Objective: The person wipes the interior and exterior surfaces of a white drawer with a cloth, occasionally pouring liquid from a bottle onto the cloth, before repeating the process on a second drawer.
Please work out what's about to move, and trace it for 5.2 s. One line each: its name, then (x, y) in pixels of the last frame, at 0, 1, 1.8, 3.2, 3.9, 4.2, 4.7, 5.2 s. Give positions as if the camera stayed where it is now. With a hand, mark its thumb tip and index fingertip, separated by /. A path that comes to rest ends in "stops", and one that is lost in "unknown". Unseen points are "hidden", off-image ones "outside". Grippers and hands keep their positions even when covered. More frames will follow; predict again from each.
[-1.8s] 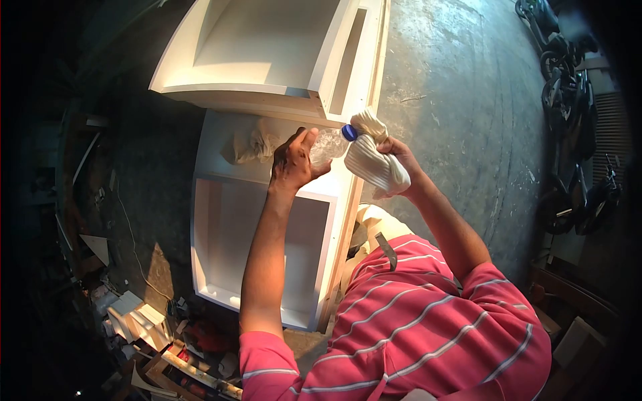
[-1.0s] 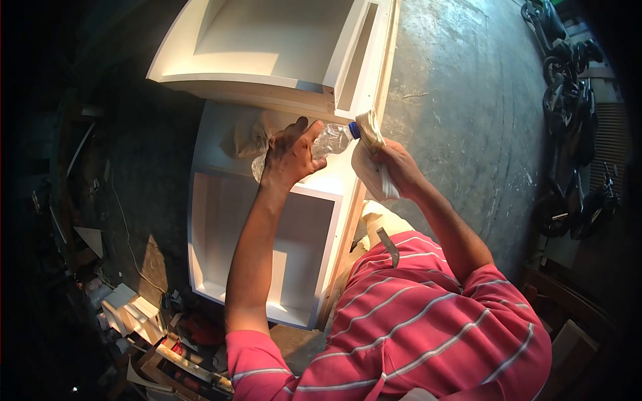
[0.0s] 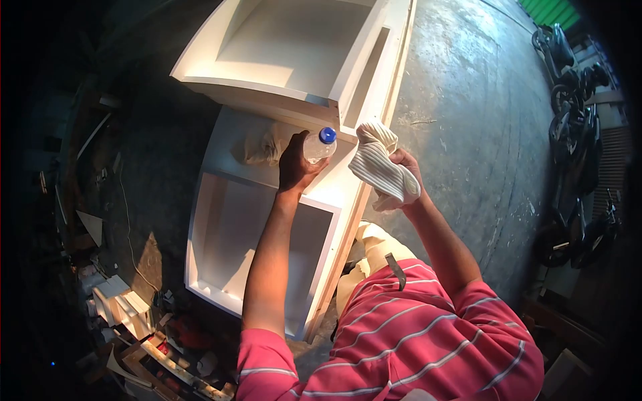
clear plastic bottle with blue cap: (316, 147) (301, 145) stops
white ribbed cloth: (381, 167) (238, 218) (214, 204) (216, 202) (210, 203) (205, 208) (215, 205) (207, 207)
left hand: (332, 156)/(317, 131) (198, 209)/(192, 200) (195, 207)/(195, 205) stops
right hand: (391, 153)/(368, 150) (238, 207)/(229, 211) (208, 192)/(210, 184) (209, 194)/(211, 187) (210, 212)/(213, 187) (199, 210)/(207, 194) (212, 209)/(215, 184) (201, 201)/(209, 187)

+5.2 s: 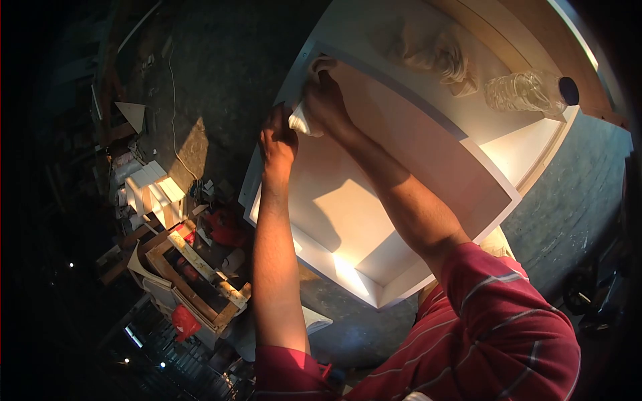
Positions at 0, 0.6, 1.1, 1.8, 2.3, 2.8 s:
white ribbed cloth: (305, 107) (318, 106) (312, 105) (309, 105) (311, 110) (313, 110)
right hand: (300, 96)/(313, 75) (320, 91)/(325, 79) (302, 106)/(319, 72) (305, 110)/(315, 76) (299, 107)/(315, 76) (307, 107)/(320, 81)

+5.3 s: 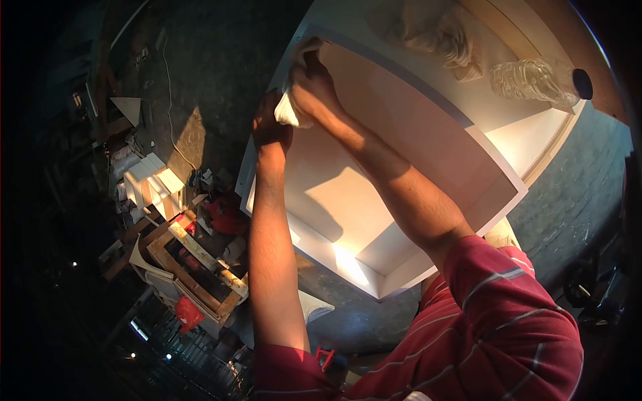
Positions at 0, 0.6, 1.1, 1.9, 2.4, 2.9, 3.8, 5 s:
white ribbed cloth: (290, 95) (297, 94) (315, 89) (361, 88) (353, 78) (344, 105) (347, 159) (368, 225)
left hand: (287, 100)/(279, 91) (281, 95)/(277, 87) (280, 93)/(277, 88) (279, 94)/(278, 89) (287, 90)/(284, 85) (253, 167)/(233, 153) (319, 249)/(305, 245) (319, 251)/(308, 244)
right hand: (298, 76)/(295, 61) (296, 68)/(301, 57) (311, 81)/(312, 70) (359, 90)/(359, 73) (350, 76)/(343, 53) (350, 110)/(334, 86) (356, 153)/(336, 136) (363, 242)/(345, 243)

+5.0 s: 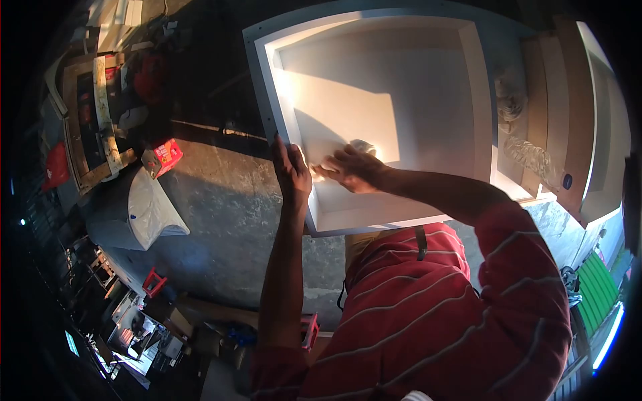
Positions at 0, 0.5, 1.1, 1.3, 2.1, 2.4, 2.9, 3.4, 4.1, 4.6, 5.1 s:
white ribbed cloth: (353, 153) (343, 149) (292, 73) (284, 60) (362, 47) (252, 44) (459, 18) (458, 15) (408, 74) (335, 62) (339, 189)
right hand: (334, 166)/(316, 156) (336, 148)/(321, 139) (296, 80)/(292, 66) (299, 67)/(292, 51) (353, 41)/(348, 29) (257, 49)/(258, 41) (455, 9)/(458, 7) (449, 15)/(452, 6) (417, 84)/(411, 63) (334, 71)/(321, 54) (339, 201)/(333, 206)

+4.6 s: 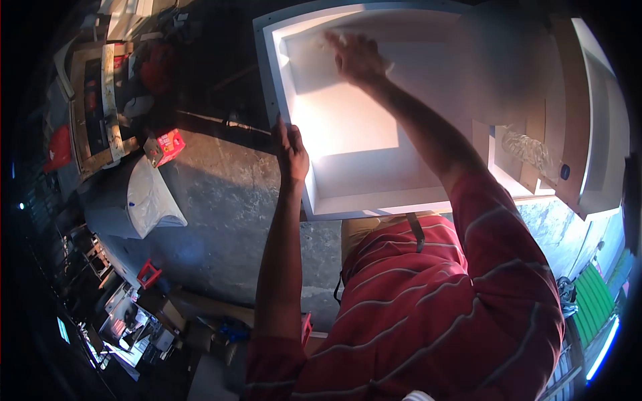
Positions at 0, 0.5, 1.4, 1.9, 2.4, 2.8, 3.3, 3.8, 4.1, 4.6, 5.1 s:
white ribbed cloth: (339, 52) (337, 176) (401, 175) (329, 118) (309, 91) (316, 68) (320, 69) (369, 87) (387, 98) (293, 30) (292, 80)
right hand: (337, 60)/(325, 44) (337, 188)/(331, 192) (403, 184)/(392, 188) (331, 117)/(322, 108) (313, 103)/(304, 90) (320, 76)/(308, 65) (330, 83)/(316, 73) (379, 94)/(371, 71) (393, 118)/(384, 91) (289, 34)/(282, 21) (290, 89)/(275, 80)

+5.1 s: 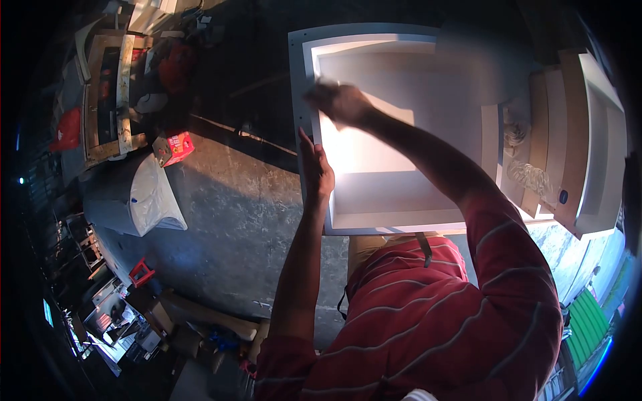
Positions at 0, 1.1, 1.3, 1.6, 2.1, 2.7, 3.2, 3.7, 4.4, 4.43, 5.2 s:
white ribbed cloth: (323, 97) (400, 52) (470, 61) (420, 103) (340, 189) (415, 203) (435, 207) (395, 221) (420, 224) (437, 225) (434, 200)
left hand: (321, 142)/(301, 126) (325, 141)/(304, 133) (326, 140)/(305, 132) (326, 139)/(307, 129) (326, 140)/(310, 128) (330, 139)/(311, 126) (329, 140)/(314, 127) (327, 139)/(310, 128) (332, 134)/(311, 120) (331, 135)/(312, 121) (329, 139)/(311, 128)
right hand: (319, 105)/(306, 95) (399, 42)/(399, 29) (463, 53)/(466, 40) (424, 101)/(428, 86) (343, 191)/(339, 188) (412, 208)/(416, 207) (425, 210)/(422, 209) (394, 231)/(383, 222) (420, 228)/(420, 220) (433, 227)/(435, 219) (437, 200)/(436, 199)

